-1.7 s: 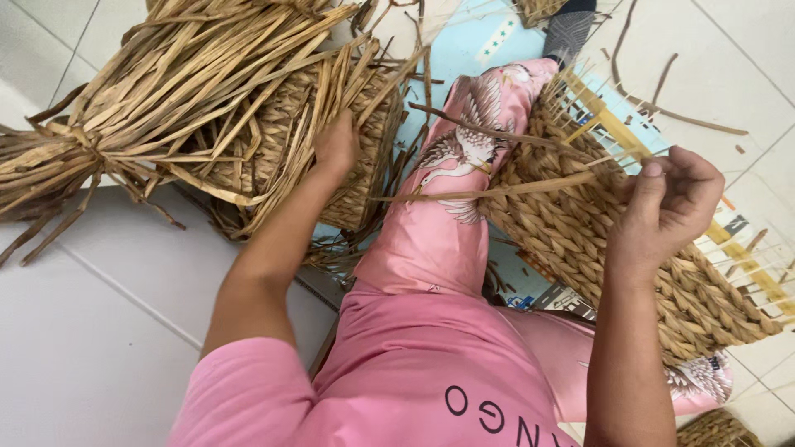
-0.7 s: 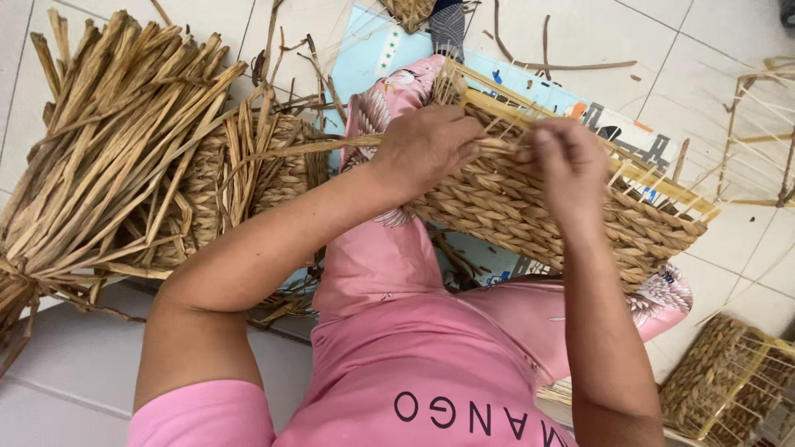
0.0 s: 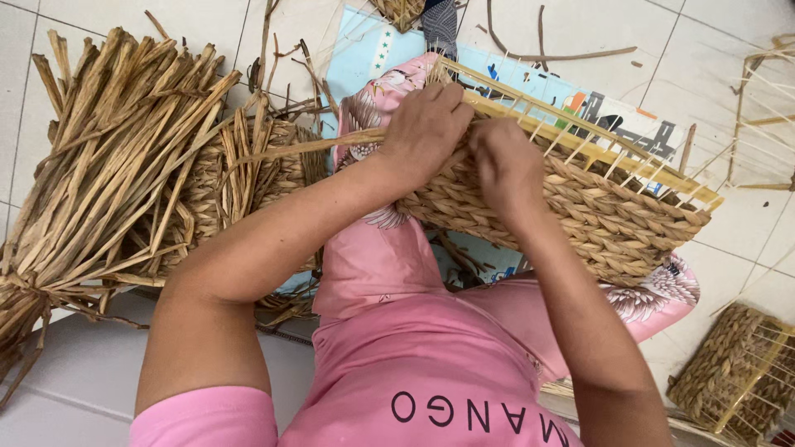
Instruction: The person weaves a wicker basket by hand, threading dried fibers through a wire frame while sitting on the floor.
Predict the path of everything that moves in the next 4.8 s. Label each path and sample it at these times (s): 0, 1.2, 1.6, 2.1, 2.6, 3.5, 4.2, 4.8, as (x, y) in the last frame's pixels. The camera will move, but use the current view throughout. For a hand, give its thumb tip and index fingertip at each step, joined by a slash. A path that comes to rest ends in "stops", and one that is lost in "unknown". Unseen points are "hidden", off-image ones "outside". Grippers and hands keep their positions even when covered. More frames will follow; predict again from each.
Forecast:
long tan fiber strand: (325, 144) (332, 140) (335, 140) (275, 95) (419, 33) (576, 177) (384, 133) (316, 69)
brown fiber strand: hidden (376, 114) (380, 115) hidden hidden hidden (401, 111) (403, 119)
left hand: (462, 148)/(459, 123) (461, 155)/(462, 141) (454, 165)/(459, 155) (437, 112)/(425, 104) (442, 109)/(440, 94) (415, 106)/(405, 102) (369, 75)/(365, 55) (414, 137)/(405, 146)
right hand: (479, 142)/(479, 136) (481, 119)/(481, 120) (479, 120)/(481, 120) (494, 107)/(499, 108) (453, 121)/(460, 115) (486, 118)/(493, 114) (490, 125)/(500, 113) (450, 134)/(442, 117)

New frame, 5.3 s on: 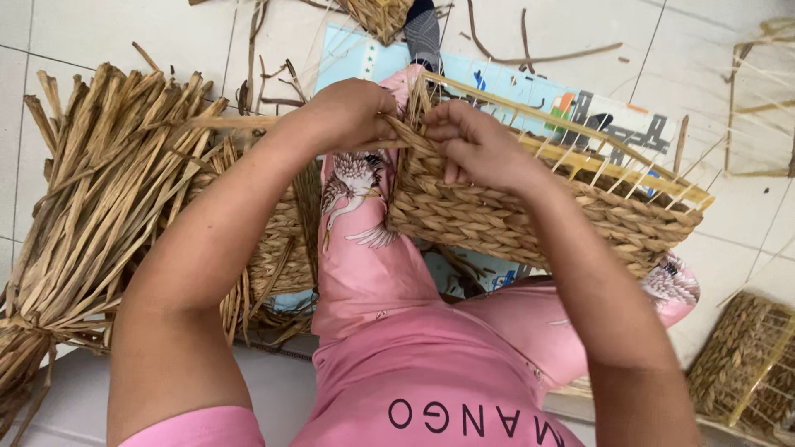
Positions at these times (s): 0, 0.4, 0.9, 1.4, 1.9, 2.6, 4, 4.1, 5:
partly woven wire-frame basket: (540, 186) (544, 181) (503, 164) (491, 177) (489, 173) (487, 165) (477, 164) (478, 171) (485, 166)
long tan fiber strand: (255, 122) (266, 88) (436, 248) (515, 289) (509, 296) (502, 286) (391, 189) (385, 192) (517, 125)
brown fiber strand: (391, 140) (418, 106) (467, 43) (495, 112) (497, 119) (460, 102) (435, 180) (426, 174) (429, 148)
left hand: (388, 138)/(385, 125) (392, 126)/(380, 114) (386, 115)/(383, 104) (427, 174)/(401, 148) (504, 215)/(512, 194) (545, 195)/(550, 178) (530, 182)/(531, 171) (524, 192)/(517, 169) (537, 205)/(534, 199)
right hand: (447, 145)/(432, 119) (393, 127)/(417, 130) (518, 103)/(537, 93) (575, 194)/(583, 187) (573, 204)/(584, 202) (563, 208)/(566, 195) (562, 183)/(562, 182) (565, 184)/(566, 181) (544, 190)/(551, 186)

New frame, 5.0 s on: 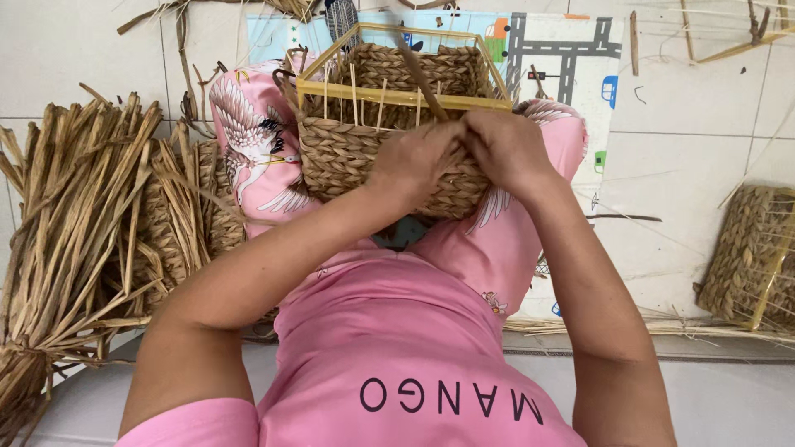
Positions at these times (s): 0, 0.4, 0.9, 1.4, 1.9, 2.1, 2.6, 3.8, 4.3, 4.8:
partly woven wire-frame basket: (400, 124) (404, 128) (406, 133) (412, 136) (388, 140) (388, 138) (391, 142) (416, 145) (414, 140) (410, 145)
long tan fiber strand: (416, 72) (429, 182) (372, 206) (379, 214) (355, 217) (354, 216) (348, 225) (435, 202) (272, 240) (298, 247)
brown fiber strand: (334, 119) (330, 105) (368, 142) (386, 134) (352, 135) (354, 132) (362, 139) (324, 148) (340, 142) (349, 146)
flat golden fiber strand: hidden hidden hidden hidden hidden hidden (131, 189) (300, 163) (324, 177) (326, 178)
left hand: (456, 152)/(454, 146) (414, 150)/(417, 140) (216, 169)/(220, 166) (210, 235)/(202, 232) (95, 198)/(105, 193) (116, 222)/(111, 211) (177, 213)/(175, 214) (449, 151)/(447, 149) (470, 155)/(467, 147) (475, 156)/(475, 148)
right hand: (467, 135)/(473, 129) (476, 125)/(478, 124) (479, 124)/(480, 125) (523, 142)/(527, 135) (455, 152)/(462, 152) (454, 160)/(459, 164) (436, 171)/(437, 168) (492, 162)/(493, 157) (490, 142)/(491, 138) (487, 140)/(488, 140)

